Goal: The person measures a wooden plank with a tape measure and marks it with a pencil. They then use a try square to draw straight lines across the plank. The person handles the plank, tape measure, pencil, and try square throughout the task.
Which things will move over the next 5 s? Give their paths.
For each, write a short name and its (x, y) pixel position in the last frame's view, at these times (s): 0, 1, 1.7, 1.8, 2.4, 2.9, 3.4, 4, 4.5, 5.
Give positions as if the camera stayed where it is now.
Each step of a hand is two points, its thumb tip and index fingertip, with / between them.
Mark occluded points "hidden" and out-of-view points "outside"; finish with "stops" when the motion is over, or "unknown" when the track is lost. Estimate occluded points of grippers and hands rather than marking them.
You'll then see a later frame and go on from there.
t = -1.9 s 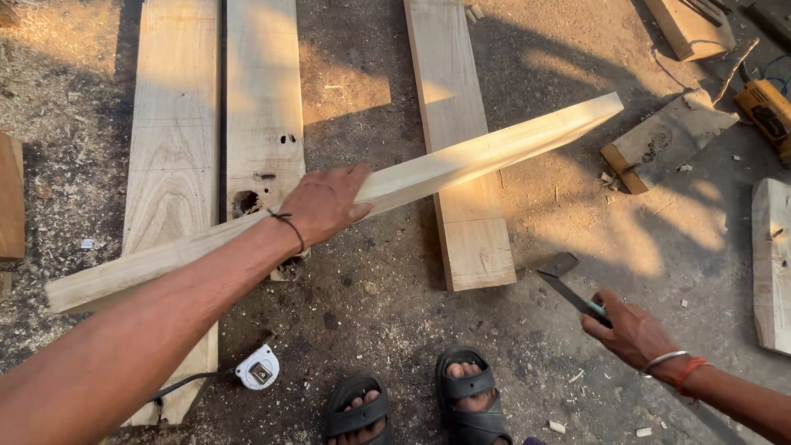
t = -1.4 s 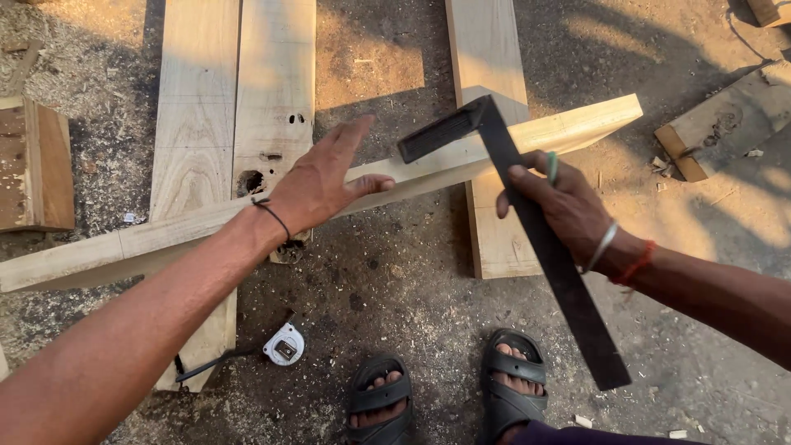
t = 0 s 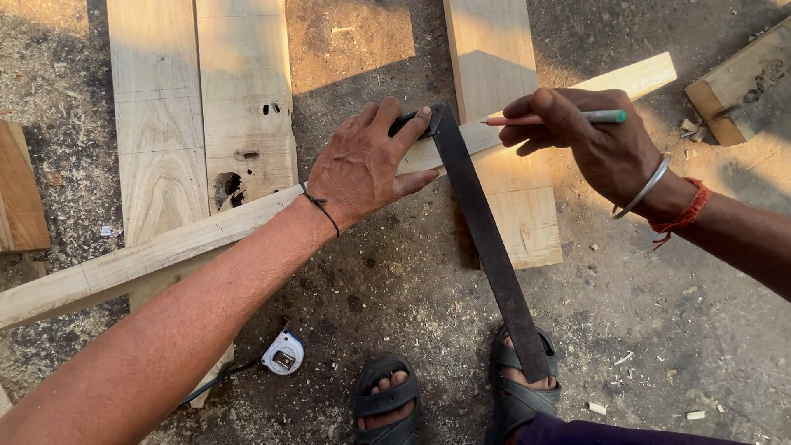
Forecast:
black metal try square: (484, 235) (487, 229) (434, 247) stops
red pencil with green end: (556, 119) (555, 139) (473, 228) stops
left hand: (431, 175)/(422, 112) (434, 172)/(424, 109) (382, 189)/(365, 136) stops
right hand: (549, 98)/(515, 116) (520, 135)/(516, 132) (448, 230)/(464, 253) (442, 228)/(460, 250) (439, 239)/(442, 243) (442, 238)/(454, 249) (443, 239)/(445, 244) (442, 240)/(449, 246) (442, 239)/(444, 242) (443, 239)/(453, 247)

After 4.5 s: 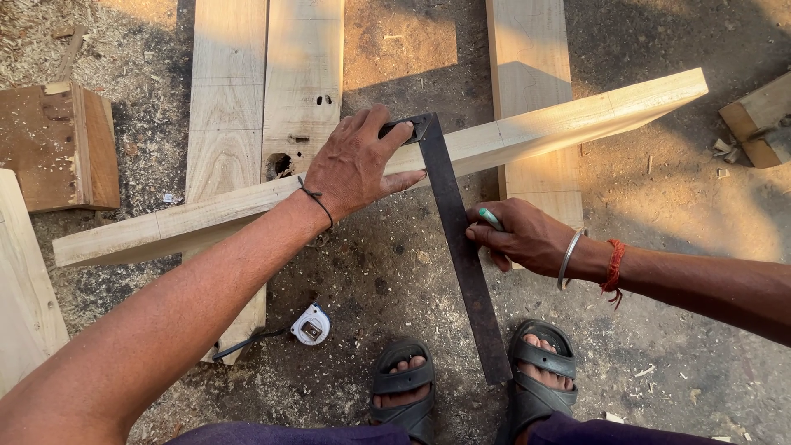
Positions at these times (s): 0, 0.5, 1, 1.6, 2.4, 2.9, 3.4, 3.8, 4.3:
long pale wooden plank with pencil marks: (387, 166) (387, 165) (389, 166) (389, 166) (393, 163) (401, 162) (407, 160) (435, 150) (487, 137)
black metal try square: (460, 237) (459, 238) (461, 237) (463, 236) (466, 232) (427, 236) (433, 226) (480, 218) (486, 222)
red pencil with green end: (496, 226) (496, 227) (540, 134) (518, 142) (493, 227) (471, 244) (477, 244) (520, 239) (523, 247)
left hand: (414, 178)/(404, 131) (414, 178)/(404, 130) (420, 175)/(408, 131) (424, 174)/(412, 129) (424, 174)/(411, 131) (367, 195)/(349, 135) (336, 203)/(314, 123) (344, 194)/(315, 117) (406, 179)/(376, 95)
right hand: (468, 231)/(470, 237) (469, 232)/(477, 242) (535, 95)/(518, 145) (494, 149)/(490, 143) (471, 228)/(478, 253) (438, 245)/(446, 257) (442, 246)/(447, 258) (490, 234)/(492, 247) (494, 243)/(498, 259)

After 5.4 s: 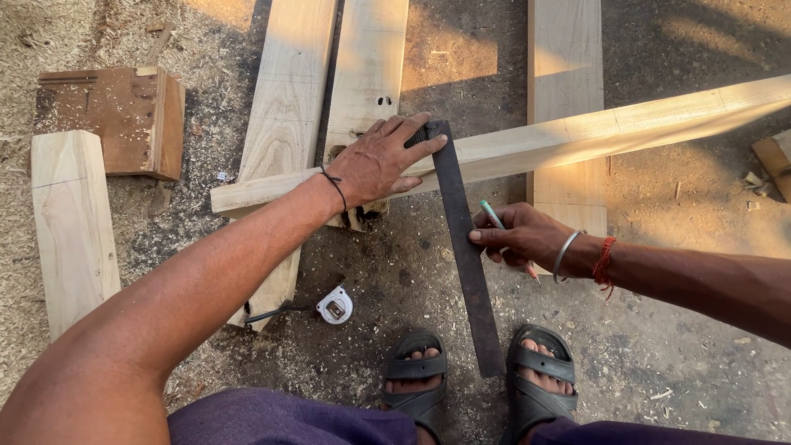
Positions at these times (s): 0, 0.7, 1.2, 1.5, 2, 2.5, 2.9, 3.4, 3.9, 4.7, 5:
black metal try square: (463, 239) (467, 237) (466, 239) (467, 239) (470, 239) (468, 239) (469, 238) (418, 244) stops
red pencil with green end: (508, 237) (511, 235) (512, 125) (498, 139) (504, 156) (498, 138) (513, 167) (487, 243) (501, 238) stops
left hand: (419, 185)/(442, 143) (420, 183)/(447, 140) (420, 183)/(445, 143) (421, 183)/(446, 143) (421, 182)/(447, 144) (421, 182)/(447, 144) (423, 183)/(448, 145) (384, 190)/(392, 152) (377, 189)/(389, 153) stops
right hand: (475, 237)/(478, 247) (481, 230)/(482, 245) (506, 120)/(498, 125) (491, 145)/(485, 138) (496, 152)/(491, 153) (491, 146)/(487, 137) (500, 164)/(505, 175) (470, 242)/(469, 252) (482, 235)/(485, 254) stops

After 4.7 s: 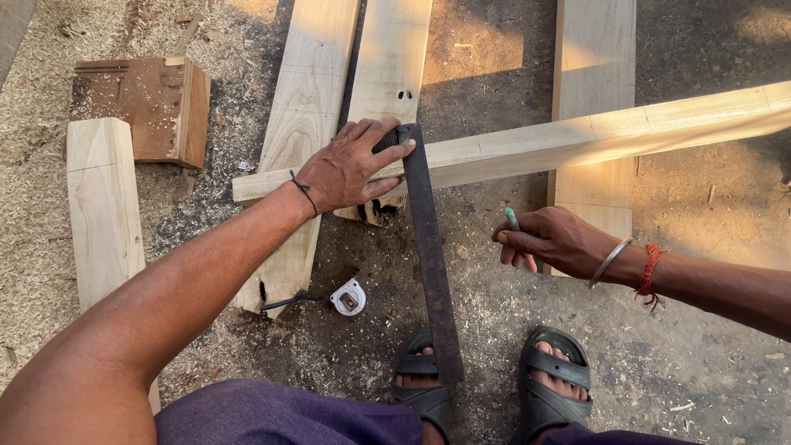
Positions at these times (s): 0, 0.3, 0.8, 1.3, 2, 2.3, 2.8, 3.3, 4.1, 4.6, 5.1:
red pencil with green end: (520, 239) (520, 239) (521, 238) (494, 157) (461, 154) (478, 164) (500, 153) (485, 149) (500, 139) (499, 139) (474, 143)
right hand: (503, 234)/(504, 253) (504, 234)/(507, 254) (503, 233)/(508, 255) (485, 165)/(477, 156) (452, 164)/(442, 146) (470, 174)/(466, 166) (470, 160)/(476, 154) (464, 152)/(452, 150) (477, 144)/(461, 144) (478, 141)/(462, 142) (457, 145)/(451, 141)

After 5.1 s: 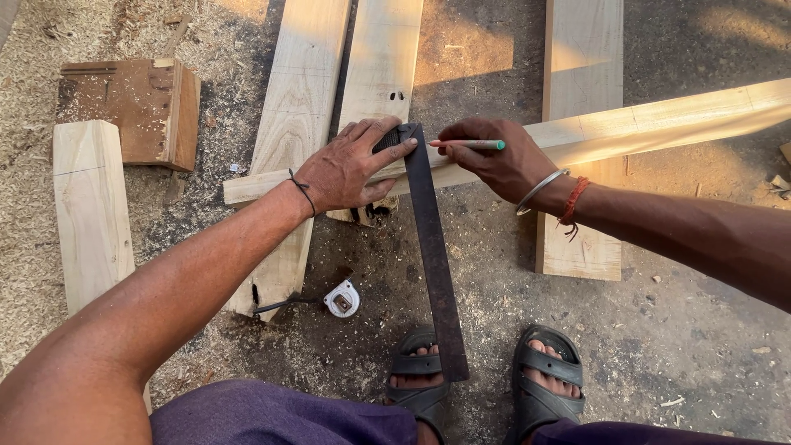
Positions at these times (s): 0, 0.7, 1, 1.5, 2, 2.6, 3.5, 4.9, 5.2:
long pale wooden plank with pencil marks: (534, 146) (535, 145) (534, 145) (534, 144) (534, 144) (533, 143) (532, 145) (491, 153) (468, 155)
black metal try square: (431, 241) (433, 240) (456, 239) (466, 239) (466, 238) (466, 237) (468, 238) (430, 238) (398, 235)
red pencil with green end: (466, 143) (531, 115) (534, 121) (536, 121) (536, 121) (532, 126) (514, 168) (631, 123) (598, 127)
left hand: (390, 184)/(412, 144) (391, 183)/(413, 145) (414, 180)/(434, 141) (422, 180)/(445, 139) (422, 180)/(445, 139) (422, 179)/(446, 138) (424, 181)/(449, 139) (391, 181)/(415, 145) (367, 163)/(386, 140)
right hand: (448, 146)/(443, 142) (512, 115)/(497, 107) (516, 123)/(499, 113) (516, 123)/(499, 112) (514, 124)/(499, 112) (512, 128)/(497, 116) (498, 165)/(496, 169) (611, 136)/(606, 107) (581, 141)/(578, 116)

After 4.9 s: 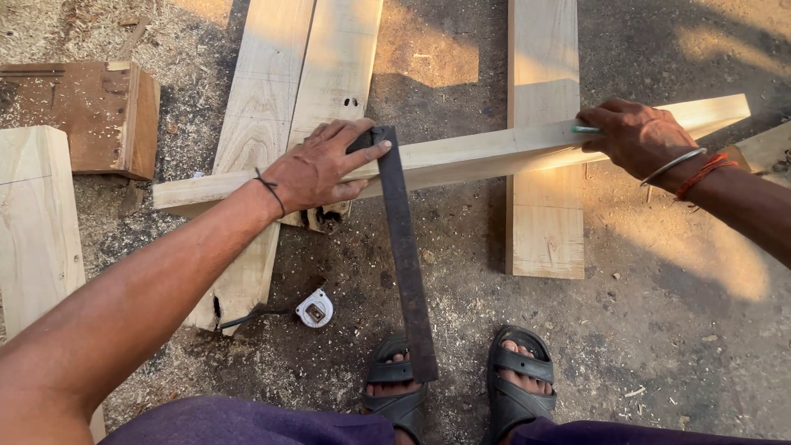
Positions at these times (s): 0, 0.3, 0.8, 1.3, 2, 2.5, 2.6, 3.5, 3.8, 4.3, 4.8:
long pale wooden plank with pencil marks: (460, 158) (438, 160) (428, 161) (425, 162) (425, 162) (420, 158) (416, 160) (413, 160) stops
black metal try square: (403, 244) (371, 241) (464, 233) (467, 236) (466, 235) (465, 236) (465, 235) (464, 235) (465, 235) (483, 234) (515, 233)
red pencil with green end: (588, 129) (559, 133) (580, 106) (555, 136) (551, 135) (565, 125) (593, 117) (586, 128) (587, 129) (595, 122) (595, 124)
left hand: (363, 187)/(386, 151) (338, 169)/(357, 146) (437, 183)/(448, 138) (430, 177)/(450, 138) (430, 175)/(450, 137) (430, 176)/(450, 138) (429, 176)/(449, 138) (428, 175)/(450, 137) (428, 175)/(449, 138) (444, 176)/(466, 138) (470, 174)/(498, 131)
right hand: (571, 141)/(566, 113) (544, 146)/(540, 123) (568, 81)/(540, 126) (528, 135)/(515, 140) (524, 136)/(513, 142) (541, 123)/(529, 132) (565, 114)/(552, 123) (561, 129)/(551, 134) (560, 129)/(550, 135) (574, 114)/(556, 125) (575, 117)/(559, 127)

